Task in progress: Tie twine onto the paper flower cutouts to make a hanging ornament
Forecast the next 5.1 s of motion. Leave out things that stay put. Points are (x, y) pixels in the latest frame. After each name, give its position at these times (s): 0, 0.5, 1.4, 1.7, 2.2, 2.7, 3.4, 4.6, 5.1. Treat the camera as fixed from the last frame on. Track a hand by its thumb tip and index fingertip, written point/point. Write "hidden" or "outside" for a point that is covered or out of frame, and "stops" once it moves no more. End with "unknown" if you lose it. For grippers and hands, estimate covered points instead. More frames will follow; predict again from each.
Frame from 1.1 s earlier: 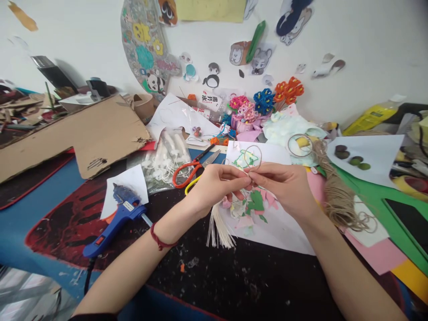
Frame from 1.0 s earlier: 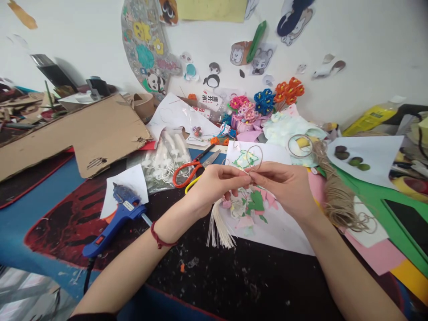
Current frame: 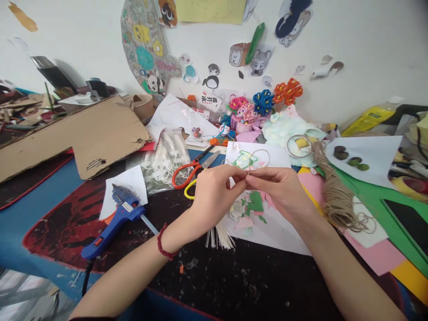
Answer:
short loop of jute twine: (255, 164) (256, 164) (246, 163) (246, 164) (256, 164) (247, 167) (256, 162) (256, 167) (252, 171)
left hand: (245, 180)/(247, 182) (250, 182)/(246, 179) (244, 174)/(245, 184) (245, 176)/(244, 187) (249, 179)/(249, 186) (247, 183)/(244, 188) (251, 175)/(248, 183) (252, 183)/(253, 185) (253, 185)/(251, 185)
right hand: (247, 179)/(245, 173) (249, 177)/(249, 173) (249, 177)/(247, 171) (247, 180)/(246, 173) (249, 178)/(252, 176) (247, 187)/(248, 177) (252, 180)/(255, 179) (253, 188)/(255, 184) (254, 182)/(252, 185)

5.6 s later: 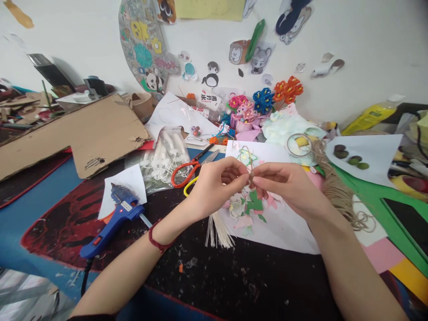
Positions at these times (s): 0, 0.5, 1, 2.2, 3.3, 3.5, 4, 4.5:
right hand: (252, 181)/(249, 180) (251, 178)/(251, 179) (251, 182)/(250, 181) (251, 177)/(252, 160) (254, 176)/(257, 168) (254, 176)/(256, 173) (254, 179)/(255, 170) (253, 175)/(258, 175)

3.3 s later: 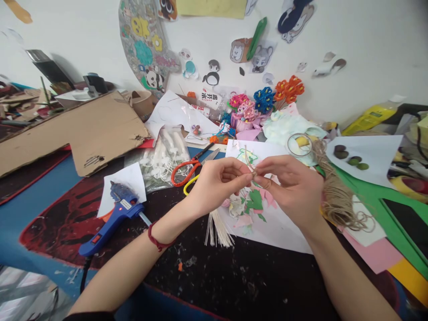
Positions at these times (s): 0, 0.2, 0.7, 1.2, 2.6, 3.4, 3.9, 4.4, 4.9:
short loop of jute twine: (249, 165) (251, 167) (249, 165) (251, 166) (247, 160) stops
left hand: (257, 178)/(253, 179) (256, 176)/(253, 179) (254, 177)/(250, 179) (254, 176)/(251, 177) (251, 173)/(250, 170) stops
right hand: (254, 176)/(258, 168) (255, 176)/(256, 172) (254, 178)/(256, 170) (253, 174)/(259, 174) (253, 174)/(251, 176) (253, 173)/(251, 175) (257, 176)/(249, 171) (255, 179)/(245, 173) (256, 177)/(246, 173)

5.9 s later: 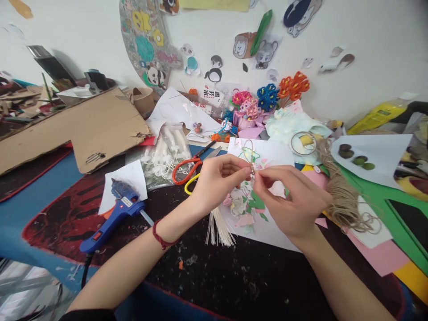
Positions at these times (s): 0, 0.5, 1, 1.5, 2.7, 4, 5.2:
right hand: (262, 176)/(257, 179) (260, 172)/(259, 169) (257, 173)/(254, 170) (256, 175)/(254, 171) (257, 177)/(253, 174) (260, 174)/(254, 176) (263, 173)/(258, 174)

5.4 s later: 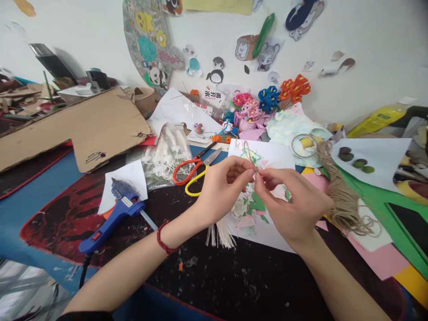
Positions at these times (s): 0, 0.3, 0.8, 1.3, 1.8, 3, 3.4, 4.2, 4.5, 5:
short loop of jute twine: (250, 159) (250, 159) (251, 159) (255, 158) (247, 169) (249, 166) (249, 166) (242, 164) (241, 163) (241, 161)
left hand: (257, 173)/(255, 172) (258, 172)/(256, 172) (260, 173)/(256, 173) (259, 170)/(253, 168) (271, 177)/(264, 174) (255, 167)/(250, 173) (260, 166)/(252, 174) (257, 172)/(251, 179) (258, 170)/(250, 177) (257, 166)/(251, 174)

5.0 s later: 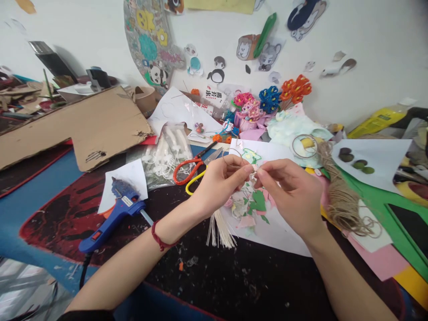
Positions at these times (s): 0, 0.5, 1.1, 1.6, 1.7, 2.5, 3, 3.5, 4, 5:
short loop of jute twine: (242, 160) (243, 160) (243, 161) (245, 169) (245, 170) (279, 175) (258, 181) (244, 171) (246, 168) (244, 173)
left hand: (258, 166)/(253, 175) (258, 166)/(253, 172) (263, 168)/(255, 173) (263, 177)/(264, 172) (262, 177)/(263, 171) (269, 179)/(264, 175) (272, 184)/(261, 178) (262, 174)/(259, 177) (261, 170)/(258, 181) (251, 179)/(250, 182)
right hand: (260, 174)/(261, 175) (261, 173)/(261, 173) (261, 174)/(262, 176) (264, 169)/(262, 171) (264, 169)/(263, 171) (265, 170)/(264, 171) (261, 173)/(264, 177) (260, 175)/(260, 176) (263, 174)/(263, 175) (252, 182)/(250, 188)

